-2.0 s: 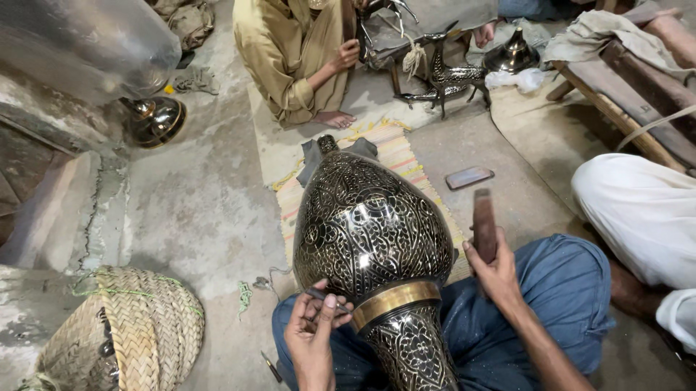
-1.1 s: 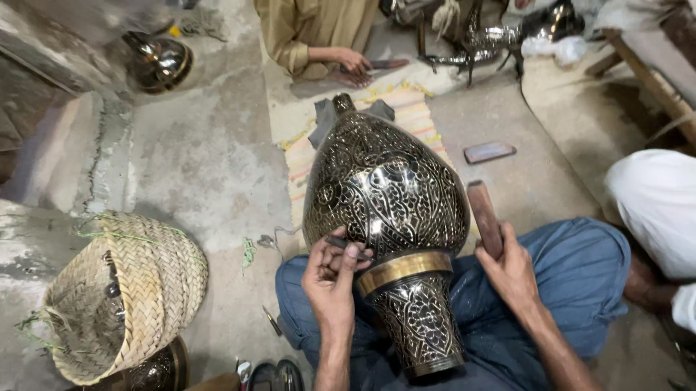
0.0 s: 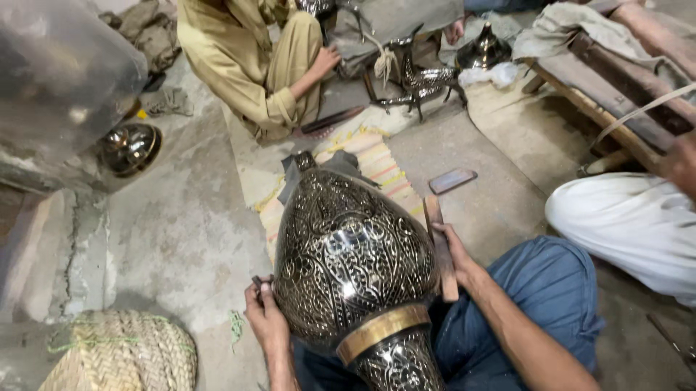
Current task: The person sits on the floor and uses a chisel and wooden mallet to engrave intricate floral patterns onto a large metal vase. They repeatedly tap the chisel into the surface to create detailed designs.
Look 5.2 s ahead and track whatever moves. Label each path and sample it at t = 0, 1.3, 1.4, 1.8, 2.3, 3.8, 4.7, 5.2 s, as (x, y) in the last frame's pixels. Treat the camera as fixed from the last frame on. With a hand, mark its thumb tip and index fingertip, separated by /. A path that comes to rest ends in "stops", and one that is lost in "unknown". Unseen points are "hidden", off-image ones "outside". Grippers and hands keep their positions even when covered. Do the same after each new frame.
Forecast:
wooden stick mallet: (442, 249) (410, 203) (388, 184) (344, 205) (323, 205) (324, 171) (352, 181) (363, 138)
small metal chisel: (259, 287) (280, 253) (280, 250) (296, 286) (286, 284) (314, 213) stops
left hand: (264, 282)/(267, 277) (288, 251)/(280, 237) (292, 251)/(281, 235) (303, 285)/(284, 269) (295, 286)/(276, 273) (321, 218)/(313, 208) (325, 219)/(317, 205) (323, 216)/(315, 202)
right hand: (437, 223)/(422, 235) (397, 208)/(404, 202) (392, 209)/(394, 187) (372, 224)/(359, 195) (347, 213)/(322, 185) (344, 175)/(328, 155) (365, 182)/(362, 170) (362, 167)/(365, 155)

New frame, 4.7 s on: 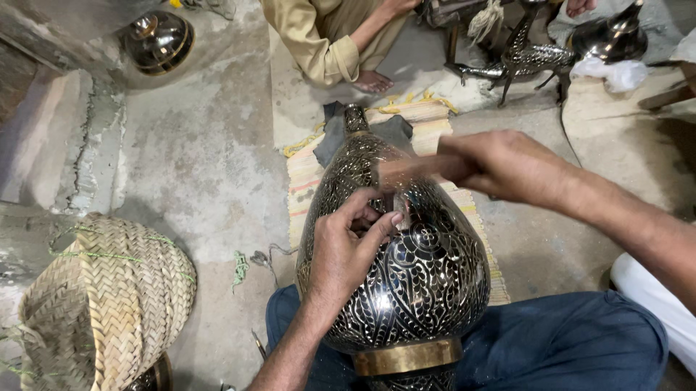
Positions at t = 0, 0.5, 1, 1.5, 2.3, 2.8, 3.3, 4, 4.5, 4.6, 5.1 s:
wooden stick mallet: (435, 168) (470, 115) (479, 112) (478, 115) (465, 141) (441, 177) (428, 144) (413, 118) (426, 166) (421, 141) (425, 130)
small metal chisel: (387, 204) (388, 202) (391, 197) (390, 197) (390, 199) (389, 205) (373, 211) (369, 209) (370, 212) (372, 208) (376, 207)
left hand: (395, 217)/(387, 195) (396, 216)/(387, 191) (396, 214)/(388, 186) (395, 214)/(387, 186) (395, 215)/(386, 188) (396, 215)/(384, 187) (386, 219)/(372, 197) (381, 219)/(369, 202) (387, 220)/(372, 199) stops
right hand: (454, 176)/(453, 158) (455, 156)/(463, 139) (453, 151)/(464, 134) (460, 157)/(458, 133) (465, 170)/(464, 147) (468, 183)/(464, 162) (445, 158)/(438, 132) (429, 163)/(422, 133) (441, 166)/(433, 144) (441, 167)/(433, 143) (432, 172)/(434, 149)

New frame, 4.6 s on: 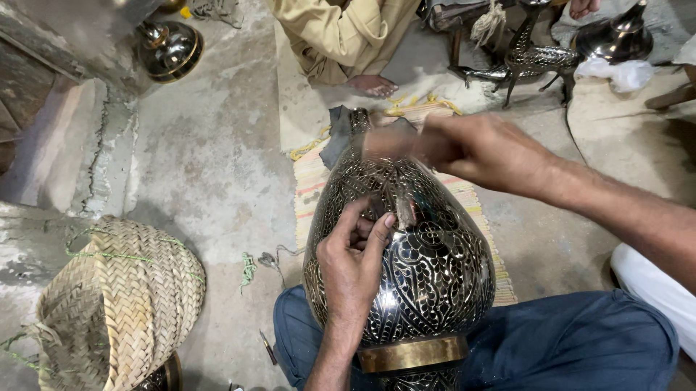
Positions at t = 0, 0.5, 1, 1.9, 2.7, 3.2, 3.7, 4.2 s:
wooden stick mallet: (422, 143) (425, 133) (421, 176) (431, 146) (429, 143) (425, 176) (421, 167) (427, 136)
right hand: (441, 168)/(433, 145) (433, 174)/(435, 151) (439, 177)/(437, 160) (435, 167)/(441, 156) (437, 174)/(433, 148) (443, 183)/(433, 156) (443, 183)/(435, 161) (438, 177)/(428, 152)

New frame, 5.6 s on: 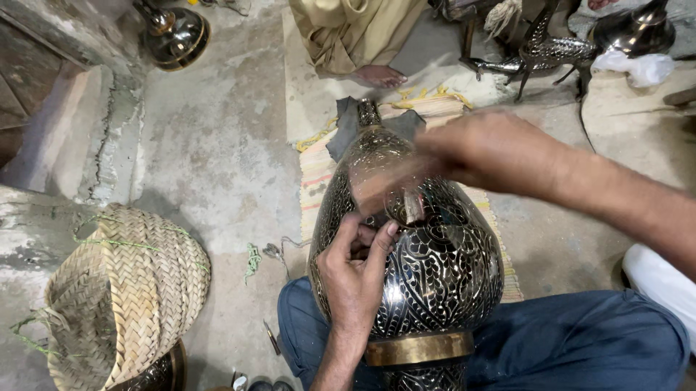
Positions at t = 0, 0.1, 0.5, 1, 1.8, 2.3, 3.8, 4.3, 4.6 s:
wooden stick mallet: (419, 168) (418, 162) (423, 177) (421, 172) (401, 166) (418, 173) (412, 165) (424, 184) (424, 177)
right hand: (436, 167)/(429, 142) (434, 170)/(427, 146) (440, 180)/(417, 145) (437, 182)/(423, 145) (416, 173)/(404, 141) (430, 174)/(412, 152) (432, 178)/(421, 143) (443, 188)/(421, 156) (445, 188)/(429, 163)

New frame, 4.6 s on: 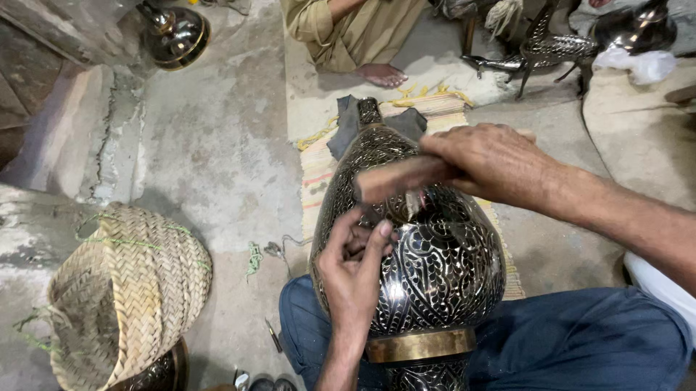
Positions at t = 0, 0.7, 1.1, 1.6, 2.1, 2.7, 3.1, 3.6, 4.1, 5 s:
wooden stick mallet: (424, 173) (415, 134) (414, 161) (425, 185) (518, 138) (494, 148) (467, 189) (461, 196) (474, 173) (515, 140)
small metal chisel: (368, 220) (376, 218) (377, 213) (395, 218) (402, 217) (401, 214) (402, 215) (405, 218) (401, 217) (400, 214)
left hand: (388, 229)/(375, 212) (391, 226)/(377, 215) (392, 224)/(381, 216) (405, 234)/(396, 221) (405, 232)/(404, 204) (404, 232)/(402, 201) (407, 232)/(406, 200) (412, 233)/(407, 204) (405, 231)/(402, 203) (402, 230)/(400, 202)
right hand: (446, 184)/(430, 159) (435, 177)/(419, 134) (434, 169)/(428, 144) (448, 194)/(438, 170) (474, 179)/(487, 174) (477, 194)/(480, 167) (477, 204)/(481, 182) (473, 205)/(475, 183) (487, 177)/(488, 159) (479, 178)/(487, 168)

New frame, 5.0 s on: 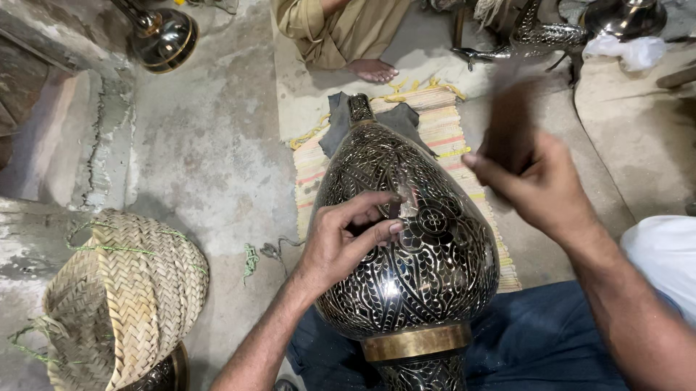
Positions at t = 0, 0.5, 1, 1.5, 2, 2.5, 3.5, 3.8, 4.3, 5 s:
wooden stick mallet: (509, 130) (462, 173) (478, 156) (451, 202) (476, 191) (455, 208) (479, 193) (432, 175) (441, 172) (447, 171)
small metal chisel: (393, 210) (392, 209) (394, 212) (392, 219) (400, 214) (396, 218) (385, 205) (379, 205) (385, 205) (385, 208)
left hand: (395, 226)/(393, 198) (397, 227)/(397, 197) (398, 231)/(399, 198) (396, 233)/(400, 203) (396, 234)/(404, 203) (396, 236)/(403, 204) (390, 224)/(396, 197) (387, 215)/(380, 189) (388, 217)/(386, 194) (387, 217)/(386, 189)
right hand: (473, 171)/(482, 160) (469, 193)/(474, 176) (470, 204)/(464, 182) (487, 215)/(479, 187) (485, 222)/(483, 191) (489, 227)/(485, 199) (479, 215)/(486, 189) (456, 187)/(446, 148) (463, 176)/(465, 157) (456, 178)/(467, 163)

